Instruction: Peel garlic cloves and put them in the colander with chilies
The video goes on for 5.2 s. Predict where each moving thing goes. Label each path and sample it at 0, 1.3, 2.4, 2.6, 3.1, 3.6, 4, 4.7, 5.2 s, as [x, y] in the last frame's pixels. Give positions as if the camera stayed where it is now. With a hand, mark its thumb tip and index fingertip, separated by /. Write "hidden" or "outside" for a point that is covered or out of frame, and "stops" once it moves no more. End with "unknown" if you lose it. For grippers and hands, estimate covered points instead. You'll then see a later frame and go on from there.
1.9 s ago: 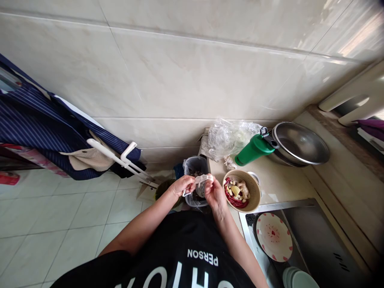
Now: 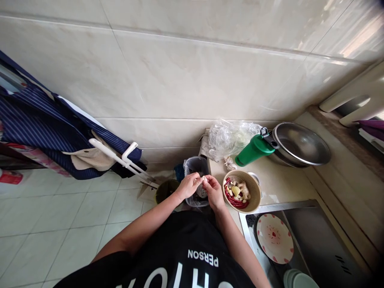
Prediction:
garlic clove: [203, 178] [203, 183] [202, 180] [200, 180] [200, 179] [213, 175] [205, 178] [202, 181] [204, 182]
left hand: [203, 178]/[199, 184] [197, 182]/[197, 182] [203, 181]/[200, 193] [200, 182]/[198, 191] [199, 183]/[196, 189] [198, 183]/[195, 191] [201, 182]/[200, 189] [201, 184]/[198, 191] [199, 183]/[196, 191]
right hand: [204, 181]/[205, 177] [208, 180]/[206, 178] [204, 182]/[203, 178] [201, 181]/[201, 178] [204, 181]/[202, 179] [214, 177]/[216, 175] [206, 182]/[207, 176] [203, 184]/[203, 178] [205, 182]/[203, 180]

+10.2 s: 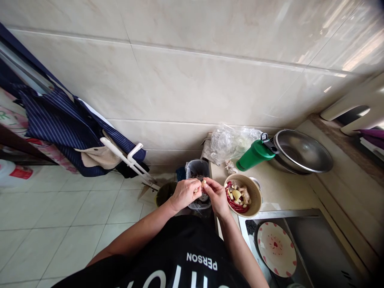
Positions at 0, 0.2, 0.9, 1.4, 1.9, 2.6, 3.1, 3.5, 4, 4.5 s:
garlic clove: [204, 182] [204, 182] [208, 183] [209, 181] [207, 183] [207, 184] [209, 183] [221, 181] hidden hidden
left hand: [199, 187]/[198, 193] [200, 187]/[198, 194] [198, 183]/[196, 189] [203, 184]/[202, 188] [203, 185]/[201, 189] [203, 185]/[200, 192] [202, 183]/[199, 191] [199, 184]/[196, 189] [197, 185]/[201, 182] [200, 185]/[203, 174]
right hand: [204, 185]/[204, 179] [205, 186]/[204, 180] [210, 184]/[208, 177] [210, 182]/[211, 180] [208, 183]/[208, 182] [208, 186]/[209, 181] [214, 183]/[214, 180] [225, 180]/[224, 178] [232, 182]/[232, 178] [201, 179]/[198, 179]

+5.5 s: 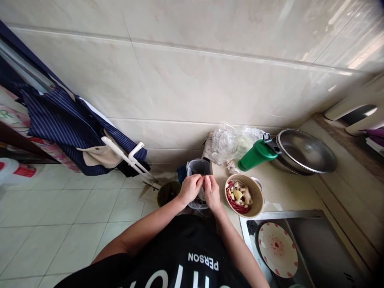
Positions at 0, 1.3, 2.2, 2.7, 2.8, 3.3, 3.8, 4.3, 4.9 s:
garlic clove: [203, 178] [204, 180] [203, 180] [211, 176] [211, 176] [206, 179] [204, 181] stops

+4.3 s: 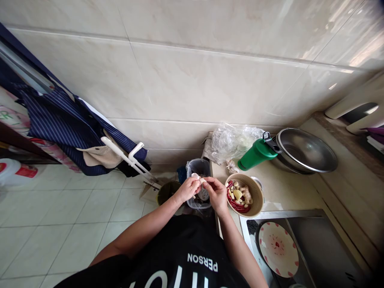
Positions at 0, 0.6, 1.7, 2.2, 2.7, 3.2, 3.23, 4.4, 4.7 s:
garlic clove: [202, 180] [202, 182] [202, 182] [204, 182] stops
left hand: [200, 181]/[197, 191] [199, 183]/[195, 190] [201, 184]/[199, 192] [200, 185]/[199, 193] [196, 179]/[194, 188] [199, 180]/[202, 182] [200, 180]/[202, 183] [203, 184]/[200, 190] [202, 183]/[198, 192]
right hand: [205, 183]/[204, 180] [204, 182]/[204, 181] [202, 183]/[199, 182] [205, 183]/[205, 183] [210, 182]/[210, 181] [211, 182]/[211, 177] [210, 182]/[211, 178] [205, 183]/[206, 179] [210, 181]/[208, 179]

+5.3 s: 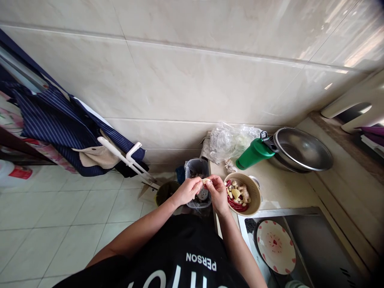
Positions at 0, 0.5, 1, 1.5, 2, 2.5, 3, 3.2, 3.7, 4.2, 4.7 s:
garlic clove: [206, 181] [203, 182] [214, 178] [233, 179] hidden hidden hidden hidden hidden hidden hidden
garlic clove: hidden hidden hidden hidden [198, 182] [201, 179] [197, 182] [195, 177] [195, 176] [195, 175] [198, 179]
left hand: [204, 182]/[199, 192] [200, 183]/[196, 192] [197, 182]/[193, 188] [200, 182]/[194, 190] [198, 177]/[201, 175] [201, 177]/[202, 186] [197, 175]/[198, 189] [192, 171]/[193, 184] [195, 174]/[197, 179] [195, 175]/[195, 173] [197, 178]/[196, 178]
right hand: [207, 181]/[208, 180] [206, 182]/[206, 178] [218, 176]/[214, 176] [233, 177]/[230, 179] [210, 184]/[210, 182] [202, 181]/[202, 181] [204, 179]/[197, 189] [207, 177]/[202, 188] [201, 184]/[200, 179] [201, 183]/[199, 183] [197, 180]/[197, 179]

